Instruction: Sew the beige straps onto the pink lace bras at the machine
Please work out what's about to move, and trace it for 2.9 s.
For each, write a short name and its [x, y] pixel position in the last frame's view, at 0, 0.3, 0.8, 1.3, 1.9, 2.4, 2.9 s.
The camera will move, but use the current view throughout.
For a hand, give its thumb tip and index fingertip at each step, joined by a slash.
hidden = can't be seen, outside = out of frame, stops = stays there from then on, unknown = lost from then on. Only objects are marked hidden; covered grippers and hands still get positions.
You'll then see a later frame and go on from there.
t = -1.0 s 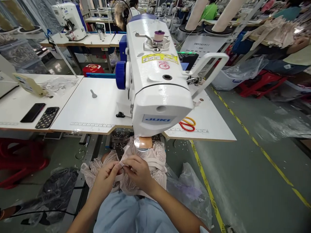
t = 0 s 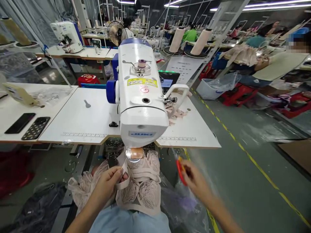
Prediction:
red and yellow scissors: [181, 168] [147, 190] [147, 189] [140, 187] [147, 186] [178, 133] [180, 132]
pink lace bra: [136, 193] [133, 191] [130, 188] [129, 190] [131, 187] [144, 190] [152, 192]
left hand: [124, 168]/[127, 177] [125, 168]/[128, 175] [124, 166]/[124, 176] [127, 167]/[127, 177] [124, 164]/[125, 172] [128, 163]/[131, 165] [146, 176]/[143, 184]
right hand: [183, 170]/[179, 162] [151, 202]/[146, 184] [148, 195]/[144, 182] [142, 197]/[138, 179] [147, 192]/[144, 180] [176, 136]/[176, 132] [150, 179]/[141, 171]

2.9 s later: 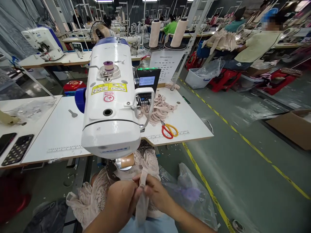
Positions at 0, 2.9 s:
pink lace bra: [145, 204] [139, 172]
left hand: [137, 187]/[136, 196] [124, 166]/[126, 163]
right hand: [141, 191]/[133, 181] [134, 145]/[133, 146]

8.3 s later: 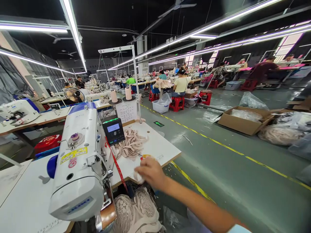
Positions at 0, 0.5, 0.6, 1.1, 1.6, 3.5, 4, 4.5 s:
beige strap: [138, 175] outside outside outside outside hidden hidden hidden
right hand: [138, 168]/[134, 167] [136, 222]/[133, 222] [139, 214]/[135, 214] outside outside unknown

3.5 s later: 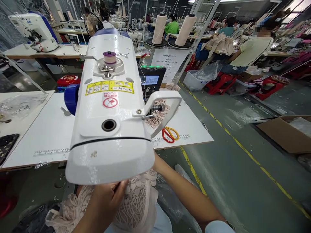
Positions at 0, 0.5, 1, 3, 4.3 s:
pink lace bra: [136, 201] [139, 199] [140, 198] [143, 182] [131, 185]
left hand: [125, 181]/[127, 190] [125, 181]/[127, 191] [124, 180]/[129, 173] [131, 180]/[130, 166] [108, 175]/[107, 173]

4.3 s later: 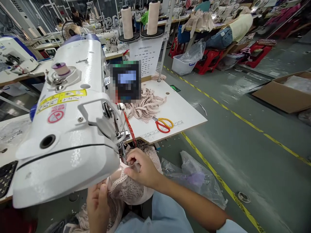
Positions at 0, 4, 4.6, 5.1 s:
pink lace bra: [129, 186] [135, 198] [125, 201] [124, 210]
beige strap: [124, 168] [123, 197] [123, 212] [127, 200]
left hand: [104, 181]/[105, 179] [118, 210]/[119, 204] [120, 215]/[122, 223] [125, 207]/[127, 198]
right hand: [125, 170]/[128, 162] [125, 208]/[127, 209] [142, 194]/[142, 193] [131, 210]/[125, 209]

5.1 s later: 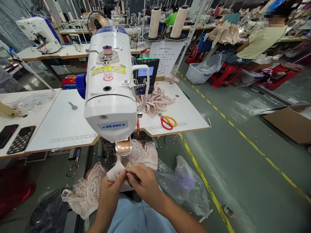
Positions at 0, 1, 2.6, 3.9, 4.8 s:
pink lace bra: [124, 173] [132, 169] [135, 167] [125, 157] [126, 156]
beige strap: [127, 168] [140, 174] [146, 171] [125, 147] [129, 145]
left hand: [126, 172]/[127, 168] [135, 175]/[135, 178] [140, 173]/[136, 173] [123, 168]/[117, 150] [121, 161]/[125, 147]
right hand: [130, 174]/[126, 172] [137, 178]/[137, 179] [140, 174]/[140, 173] [129, 148]/[133, 148] [129, 144]/[127, 142]

